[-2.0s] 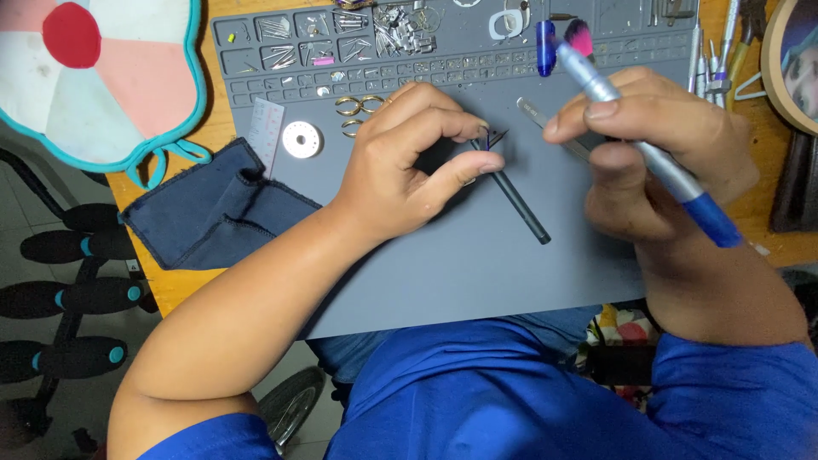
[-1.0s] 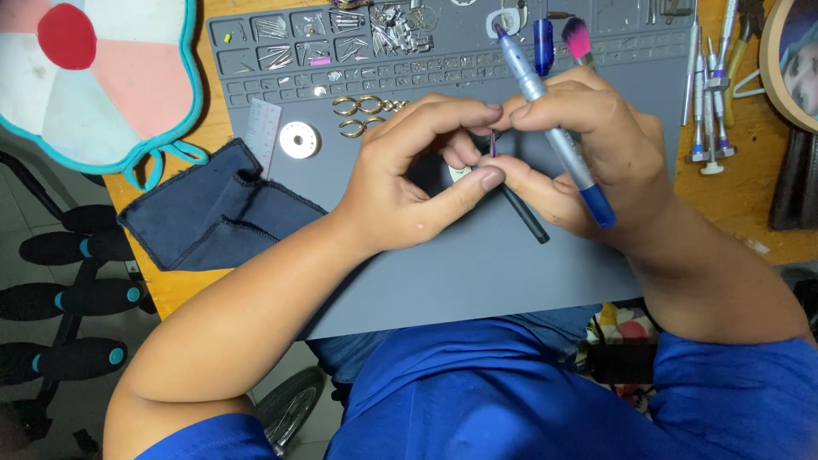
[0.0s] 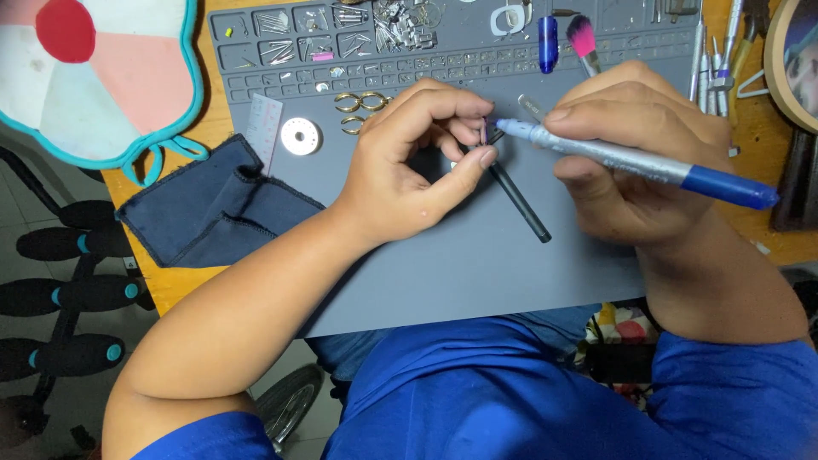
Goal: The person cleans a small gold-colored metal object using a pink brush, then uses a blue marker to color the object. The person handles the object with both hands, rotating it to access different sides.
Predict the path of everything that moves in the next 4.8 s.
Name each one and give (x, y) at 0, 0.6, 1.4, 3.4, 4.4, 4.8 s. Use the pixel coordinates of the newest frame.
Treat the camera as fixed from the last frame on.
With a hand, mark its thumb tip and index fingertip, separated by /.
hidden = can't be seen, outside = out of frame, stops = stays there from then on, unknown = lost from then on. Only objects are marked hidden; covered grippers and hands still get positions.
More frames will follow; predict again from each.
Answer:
blue and silver marker: (635, 161) (642, 159) (646, 155) hidden (611, 135) (646, 156)
small clear watch crystal: (483, 132) (488, 130) (486, 131) (456, 158) (463, 153) (456, 143)
left hand: (490, 150)/(487, 109) (491, 146)/(490, 111) (487, 148)/(487, 114) (462, 183)/(463, 141) (466, 177)/(470, 138) (462, 166)/(465, 127)

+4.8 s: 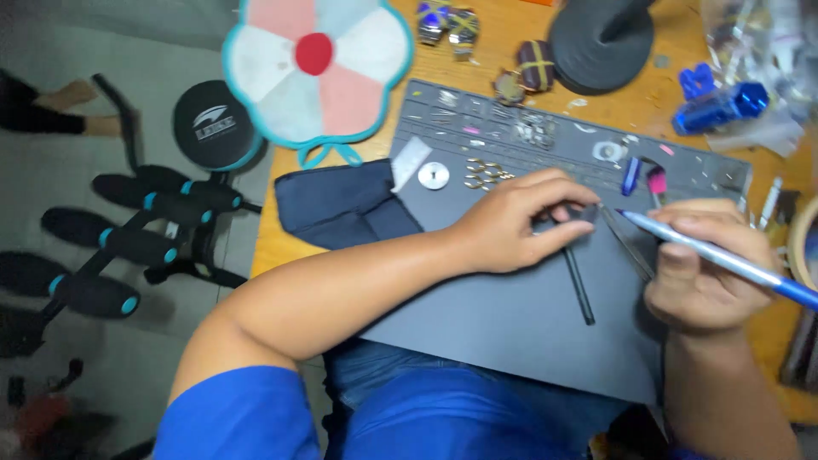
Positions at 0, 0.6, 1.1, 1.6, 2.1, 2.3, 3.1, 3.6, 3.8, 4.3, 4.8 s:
blue and silver marker: (722, 258) (724, 255) (723, 256) (715, 258) (713, 257) (718, 250) (734, 260) (713, 252) (709, 253) stops
small clear watch crystal: (587, 213) (607, 206) (604, 207) stops
left hand: (586, 229)/(596, 206) (601, 218)/(612, 195) (600, 219)/(609, 196) stops
right hand: (671, 240)/(680, 224) (669, 238)/(671, 217) (667, 238)/(665, 219) (658, 238)/(656, 223) (658, 239)/(659, 221) (662, 235)/(666, 215) (677, 239)/(676, 220) (659, 236)/(661, 213) (654, 235)/(657, 212) (650, 238)/(647, 221) (650, 236)/(648, 221)

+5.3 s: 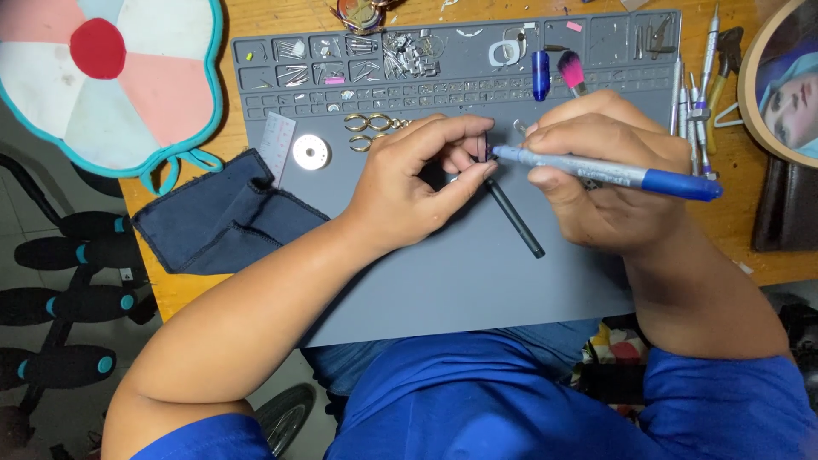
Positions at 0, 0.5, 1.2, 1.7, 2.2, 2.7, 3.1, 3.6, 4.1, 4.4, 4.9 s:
blue and silver marker: (605, 171) (613, 163) (613, 157) (619, 160) (627, 168) (641, 162) (640, 165) (621, 156) (541, 176) (549, 166) (631, 174)
small clear watch crystal: (486, 146) (490, 147) (489, 148) (489, 148) (490, 149) (494, 166) (494, 168) (489, 163) (493, 172) (494, 161) (490, 148)
left hand: (490, 166)/(492, 127) (494, 167)/(493, 128) (495, 167)/(495, 131) (493, 167)/(493, 130) (496, 172)/(492, 137) (505, 187)/(492, 159) (502, 187)/(491, 162) (497, 182)/(482, 169) (485, 182)/(494, 183) (489, 184)/(500, 162) (490, 164)/(497, 131)
right hand: (537, 170)/(538, 144) (540, 161)/(542, 135) (540, 150)/(540, 132) (541, 156)/(542, 135) (544, 166)/(544, 150) (561, 166)/(557, 143) (558, 173)/(554, 147) (567, 142)/(572, 123) (479, 184)/(509, 163) (490, 182)/(524, 149) (563, 171)/(554, 139)

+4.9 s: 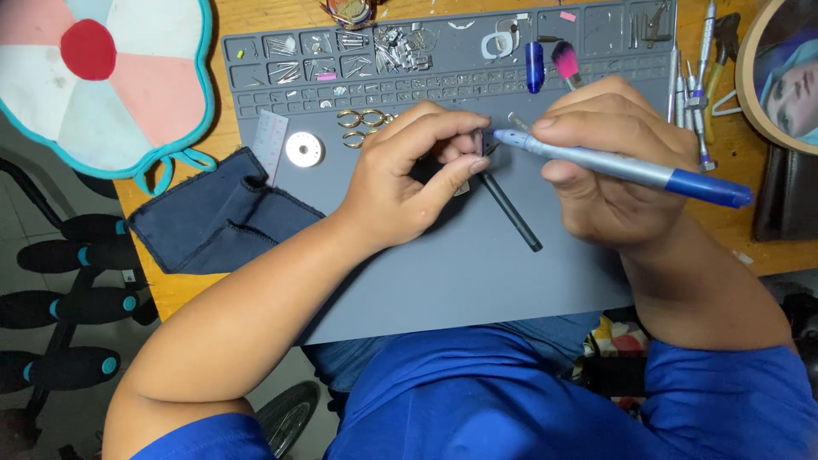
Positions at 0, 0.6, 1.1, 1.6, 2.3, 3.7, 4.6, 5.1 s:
blue and silver marker: (620, 165) (623, 177) (622, 176) (669, 165) (518, 167) (518, 167) (582, 165) (568, 176)
small clear watch crystal: (479, 142) (481, 146) (481, 145) (473, 130) (485, 149) (473, 126) hidden hidden
gold watch case: hidden hidden hidden hidden hidden (458, 145) (458, 119) (459, 135)
left hand: (480, 158)/(486, 124) (483, 161)/(487, 130) (483, 160)/(488, 130) (475, 145)/(477, 118) (486, 158)/(483, 133) (450, 150)/(447, 138) (434, 112)/(460, 118) (442, 123)/(463, 106)
right hand: (550, 163)/(542, 131) (551, 175)/(541, 142) (547, 178)/(538, 145) (607, 145)/(596, 115) (493, 160)/(505, 105) (517, 175)/(531, 126) (537, 175)/(568, 148) (528, 179)/(527, 151)

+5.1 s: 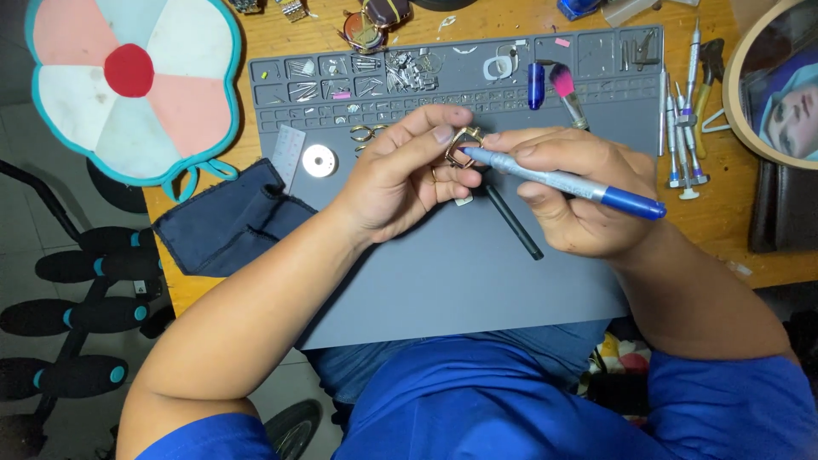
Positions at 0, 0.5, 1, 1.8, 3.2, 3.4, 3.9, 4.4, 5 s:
blue and silver marker: (560, 180) (555, 187) (548, 194) (538, 207) (599, 164) (538, 140) (539, 142) (601, 157) (571, 214)
gold watch case: (463, 147) (468, 155) (468, 156) (464, 158) (470, 156) (477, 165) (490, 163) (492, 169) (491, 159)
left hand: (447, 135)/(466, 120) (450, 143)/(480, 128) (449, 144)/(478, 129) (445, 143)/(478, 131) (452, 149)/(481, 131) (457, 155)/(485, 139) (473, 174)/(492, 141) (488, 190)/(481, 144) (496, 179)/(479, 146)
right hand: (524, 183)/(523, 158) (516, 189)/(512, 164) (512, 189)/(510, 171) (508, 189)/(504, 186) (565, 165)/(560, 149) (483, 190)/(515, 145) (480, 182)/(517, 152) (553, 178)/(567, 151) (537, 205)/(535, 192)

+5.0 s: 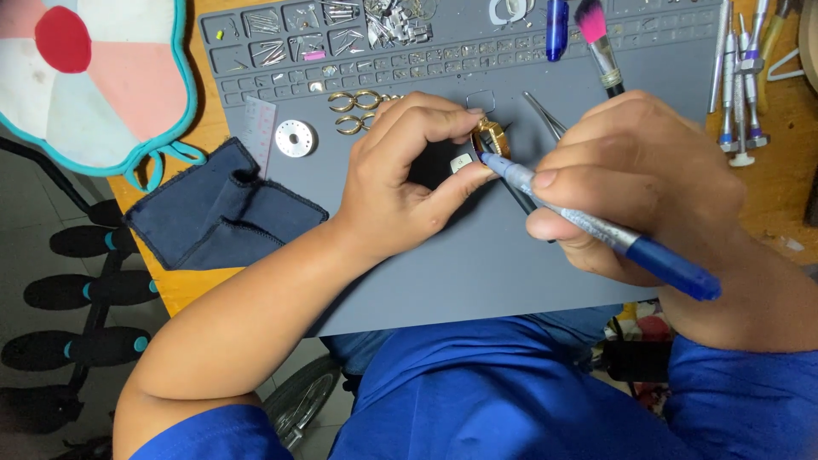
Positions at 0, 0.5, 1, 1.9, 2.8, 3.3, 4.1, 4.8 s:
blue and silver marker: (591, 222) (589, 216) (586, 209) (591, 188) (577, 182) (593, 181) (630, 146) (617, 142)
gold watch case: (489, 142) (491, 143) (492, 141) (491, 140) (488, 140) (492, 143) (509, 153) (498, 165)
left hand: (495, 168)/(473, 124) (494, 166)/(473, 131) (497, 164)/(471, 132) (493, 158)/(476, 129) (495, 162)/(475, 130) (493, 161)/(480, 129) (497, 176)/(502, 126) (507, 185)/(515, 133)
right hand: (545, 211)/(544, 192) (539, 207)/(540, 187) (537, 198)/(540, 179) (537, 188)/(539, 160) (525, 187)/(529, 149) (530, 187)/(538, 150) (558, 156)/(558, 135) (554, 156)/(553, 136)

